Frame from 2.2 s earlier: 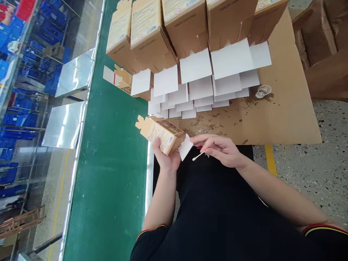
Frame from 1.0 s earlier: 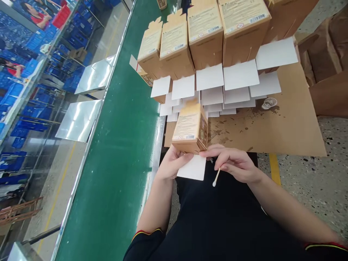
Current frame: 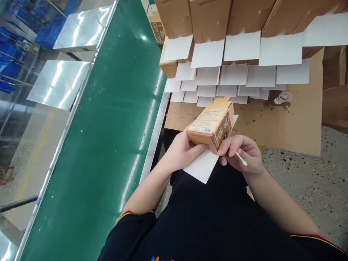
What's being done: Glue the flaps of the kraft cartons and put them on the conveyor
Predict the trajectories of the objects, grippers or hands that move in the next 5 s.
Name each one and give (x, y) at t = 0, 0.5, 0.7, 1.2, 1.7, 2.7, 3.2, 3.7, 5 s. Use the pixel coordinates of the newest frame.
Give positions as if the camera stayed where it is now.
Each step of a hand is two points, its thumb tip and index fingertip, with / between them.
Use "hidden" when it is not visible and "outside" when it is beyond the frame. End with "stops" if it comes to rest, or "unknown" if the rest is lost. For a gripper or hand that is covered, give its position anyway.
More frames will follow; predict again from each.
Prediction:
cotton swab: (241, 159) (240, 148) (245, 166) (250, 182) (250, 186) (234, 142) (287, 133) (310, 104) (207, 124)
kraft carton: (212, 126) (209, 117) (200, 115) (201, 124) (204, 126) (123, 103) outside stops
kraft carton: (175, 16) (175, 16) (175, 16) (175, 16) (175, 16) (175, 16) (175, 16) outside (185, 109)
left hand: (212, 144)/(210, 128) (195, 126)/(196, 114) (202, 133)/(206, 113) (215, 140)/(219, 125) (224, 149)/(224, 130) (143, 109)/(124, 106) unknown
right hand: (237, 153)/(231, 159) (237, 146)/(231, 151) (243, 157)/(235, 163) (247, 169)/(238, 174) (246, 172)/(238, 177) (237, 137)/(232, 144) (296, 136)/(287, 140) (328, 110)/(313, 116) (211, 127)/(206, 133)

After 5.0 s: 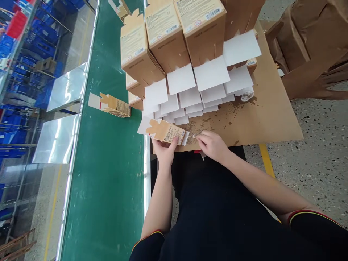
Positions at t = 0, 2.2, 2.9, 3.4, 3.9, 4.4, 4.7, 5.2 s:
cotton swab: (193, 137) (264, 97) (208, 133) (186, 139) (205, 140) (217, 141) (216, 139) (227, 131)
kraft carton: (166, 132) (109, 101) stops
kraft carton: (135, 100) (119, 96) (155, 134) (159, 134) (166, 135) (151, 143) (114, 149) (109, 122)
left hand: (177, 136)/(160, 130) (123, 97)/(125, 99) (166, 137)/(152, 131) (171, 137)/(154, 132) (179, 138)/(157, 136) (166, 140)/(144, 139) (132, 142)/(112, 146) (91, 108)/(92, 104)
right hand: (198, 139)/(195, 145) (278, 102)/(271, 106) (217, 133)/(213, 138) (193, 140)/(192, 147) (212, 142)/(208, 147) (224, 144)/(222, 148) (223, 141)/(223, 145) (236, 135)/(234, 138)

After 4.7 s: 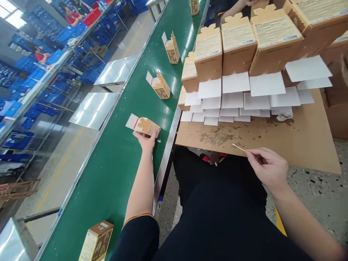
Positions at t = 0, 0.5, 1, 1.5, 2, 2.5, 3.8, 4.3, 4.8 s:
cotton swab: (239, 148) (254, 144) (292, 132) (288, 118) (207, 145) (228, 148) (304, 122) (286, 118) (210, 142)
kraft carton: (146, 128) (178, 71) stops
kraft carton: (190, 73) (190, 73) (172, 69) (191, 124) (196, 128) (198, 132) (161, 105) stops
kraft carton: hidden hidden hidden (185, 95) (185, 95) (185, 95) (185, 92) (179, 117) (192, 124)
left hand: (157, 128)/(138, 127) (146, 87)/(145, 85) (167, 73)/(166, 73) (196, 134)/(184, 121) (200, 137)/(186, 125) (203, 142)/(192, 133) (183, 97)/(181, 99) (181, 124)/(174, 115) (197, 133)/(184, 124)
right hand: (246, 152)/(244, 156) (262, 150)/(259, 152) (305, 141)/(297, 143) (294, 123)/(289, 128) (212, 147)/(208, 153) (236, 152)/(230, 156) (314, 131)/(307, 131) (294, 120)/(289, 125) (218, 146)/(215, 152)

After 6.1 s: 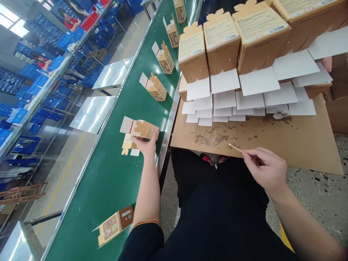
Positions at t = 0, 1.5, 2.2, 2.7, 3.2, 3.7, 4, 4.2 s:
cotton swab: (235, 148) (292, 116) (198, 141) (210, 139) (222, 145) (241, 141) (262, 141) (257, 137)
kraft carton: (145, 130) (155, 83) stops
kraft carton: (183, 87) (170, 116) (177, 125) (182, 130) (185, 130) (143, 122) (152, 88) (152, 88)
left hand: (159, 131)/(139, 130) (169, 127)/(167, 123) (188, 136)/(175, 126) (192, 140)/(177, 130) (192, 140)/(179, 131) (157, 127)/(138, 124) (170, 100)/(166, 95) unknown
right hand: (244, 152)/(241, 157) (299, 122)/(297, 128) (203, 144)/(202, 151) (216, 143)/(213, 148) (231, 149)/(227, 155) (252, 147)/(249, 152) (272, 147)/(267, 152) (267, 143)/(263, 148)

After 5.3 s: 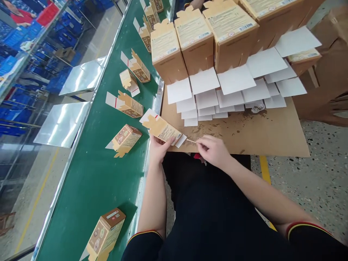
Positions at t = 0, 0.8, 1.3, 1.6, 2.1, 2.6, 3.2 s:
cotton swab: (192, 141) (204, 144) (219, 142) (220, 138) (232, 133) (274, 114) (259, 113)
kraft carton: (165, 130) (172, 135) (126, 150) (117, 149) (129, 80) stops
kraft carton: (168, 52) (168, 52) (168, 52) (168, 52) (168, 52) (114, 56) (163, 129)
left hand: (174, 138)/(162, 128) (182, 142)/(164, 135) (150, 145)/(129, 149) (135, 148)/(112, 154) (134, 49)/(149, 66) (124, 71)/(131, 64) (173, 136)/(162, 128)
right hand: (201, 144)/(199, 151) (212, 146)/(208, 152) (225, 146)/(223, 151) (230, 142)/(228, 147) (241, 138)/(238, 142) (283, 122)/(279, 125) (260, 118)/(256, 120)

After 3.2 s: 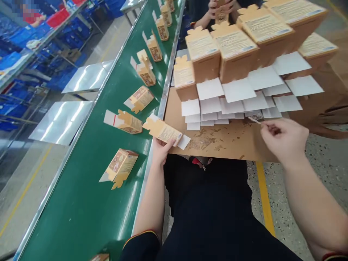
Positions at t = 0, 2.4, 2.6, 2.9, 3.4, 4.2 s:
cotton swab: (256, 121) (242, 137) (265, 123) (258, 118) (216, 141) (207, 146)
kraft carton: (165, 132) (120, 152) stops
kraft carton: (185, 78) (185, 78) (174, 81) (158, 85) (170, 130) (176, 139)
left hand: (174, 139)/(164, 131) (156, 81)/(159, 86) unknown
right hand: (257, 125)/(253, 127) (251, 141)/(248, 145) (272, 130)/(268, 135) (263, 121)/(259, 126) (226, 143)/(221, 146) (215, 149)/(212, 155)

